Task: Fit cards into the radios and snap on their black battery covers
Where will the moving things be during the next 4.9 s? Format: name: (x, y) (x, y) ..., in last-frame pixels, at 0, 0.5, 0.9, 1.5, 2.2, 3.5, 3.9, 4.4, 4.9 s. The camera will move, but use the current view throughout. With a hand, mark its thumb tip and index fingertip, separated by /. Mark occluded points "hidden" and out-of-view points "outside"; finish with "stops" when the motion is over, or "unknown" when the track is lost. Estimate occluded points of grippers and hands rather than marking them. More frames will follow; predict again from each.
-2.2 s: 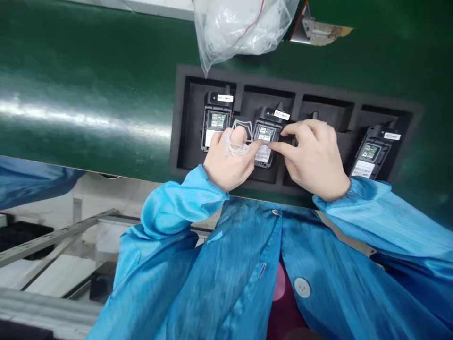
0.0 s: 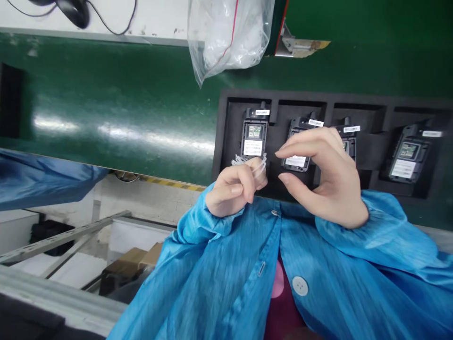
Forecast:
bunch of translucent rubber seals: (251, 163) (258, 167) (254, 164) (248, 160) (190, 140) (226, 144) (225, 143) (229, 136) (228, 133)
translucent rubber seal: hidden (265, 170) (259, 165) (256, 162) (256, 132) (252, 131) stops
left hand: (247, 189)/(249, 201) (243, 174)/(245, 188) (239, 171)/(239, 183) (234, 167)/(237, 181) (215, 140)/(229, 145) (244, 151)/(249, 137) (244, 151)/(247, 138) (248, 145)/(248, 124) (246, 145)/(249, 125)
right hand: (284, 175)/(281, 159) (271, 169)/(272, 166) (267, 166)/(268, 163) (265, 159)/(262, 158) (263, 132)/(265, 131) (272, 142)/(262, 140) (270, 142)/(262, 141) (272, 137)/(262, 126) (273, 140)/(261, 130)

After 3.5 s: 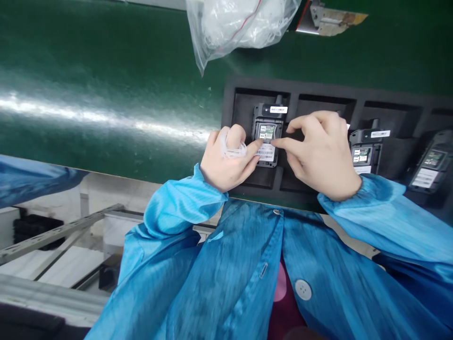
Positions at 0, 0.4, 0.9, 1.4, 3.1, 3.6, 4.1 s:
bunch of translucent rubber seals: (233, 147) (232, 146) (237, 137) (236, 134) (382, 181) (377, 183) (375, 184)
left hand: (255, 157)/(260, 139) (256, 157)/(257, 140) (260, 150)/(259, 123) (257, 149)/(260, 124) (405, 202)/(397, 187) (395, 198)/(403, 183) (394, 197)/(403, 182)
right hand: (289, 147)/(275, 144) (287, 147)/(275, 144) (290, 142)/(278, 126) (290, 145)/(276, 132) unknown

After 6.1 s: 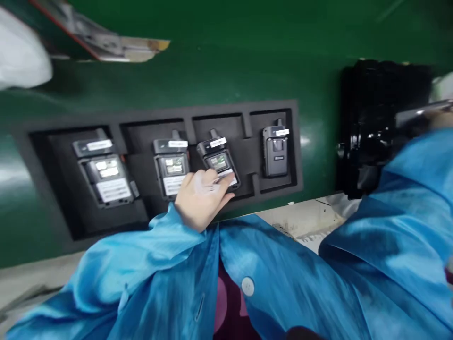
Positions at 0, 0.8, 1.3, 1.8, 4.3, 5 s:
bunch of translucent rubber seals: (206, 185) (192, 177) (193, 178) (192, 179) hidden hidden
black battery cover: hidden (200, 180) (206, 177) (215, 173) hidden hidden
glossy black plastic tray: (386, 123) (386, 123) (386, 123) (386, 123) outside outside
left hand: (229, 191)/(230, 175) (219, 193)/(203, 170) stops

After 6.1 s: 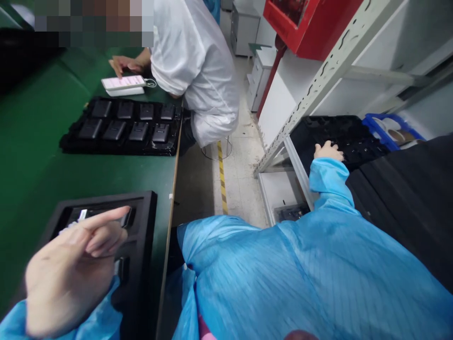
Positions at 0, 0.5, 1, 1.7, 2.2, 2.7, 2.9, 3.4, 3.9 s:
black battery cover: (161, 133) (161, 133) (161, 133) (162, 128) (126, 171) (9, 313) outside outside outside
glossy black plastic tray: (336, 140) (325, 141) (309, 143) hidden hidden hidden hidden hidden hidden

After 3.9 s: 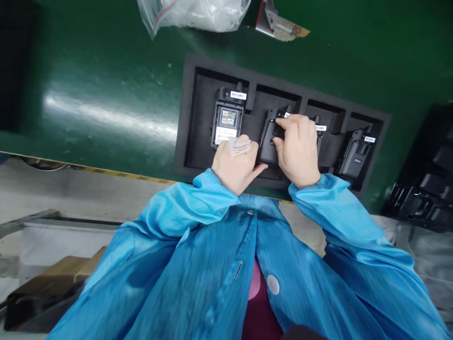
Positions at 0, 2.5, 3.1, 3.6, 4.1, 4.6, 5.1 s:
bunch of translucent rubber seals: (240, 146) (163, 143) (181, 134) (185, 136) (193, 136) (194, 137) (198, 136)
black battery cover: hidden hidden hidden (229, 117) (206, 123) (209, 127) (204, 128)
left hand: (263, 164)/(252, 152) (217, 157)/(204, 139) (225, 152)/(213, 127) (227, 152)/(213, 127) (226, 152)/(213, 129) (226, 153)/(213, 129) (225, 152)/(216, 121)

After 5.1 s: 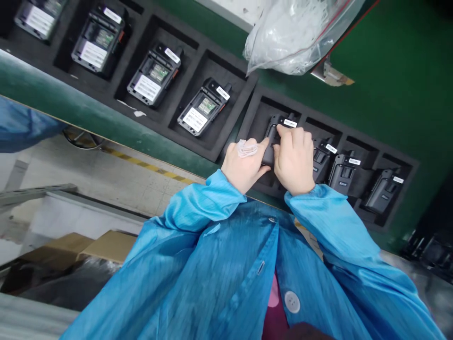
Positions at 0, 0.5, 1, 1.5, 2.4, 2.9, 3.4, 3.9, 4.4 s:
bunch of translucent rubber seals: (247, 148) (262, 135) (250, 123) (220, 130) (206, 132) (200, 134) (242, 168) (329, 225) (315, 221)
black battery cover: (273, 146) (313, 148) (343, 159) (343, 159) (343, 159) (343, 159) (343, 159) hidden hidden
black foam tray of radios: (322, 161) (322, 161) (330, 172) (344, 172) (429, 128) outside outside outside hidden
black foam tray of radios: (127, 59) (127, 59) (127, 59) (127, 59) (127, 59) (146, 71) (192, 106) (288, 153) (309, 165)
left hand: (266, 165)/(266, 139) (282, 153)/(275, 146) (267, 149)/(262, 140) (259, 146)/(236, 149) unknown
right hand: (275, 147)/(278, 127) (363, 197)/(362, 182) (305, 208)/(313, 200) (310, 208)/(311, 197) (371, 157)/(393, 151) unknown

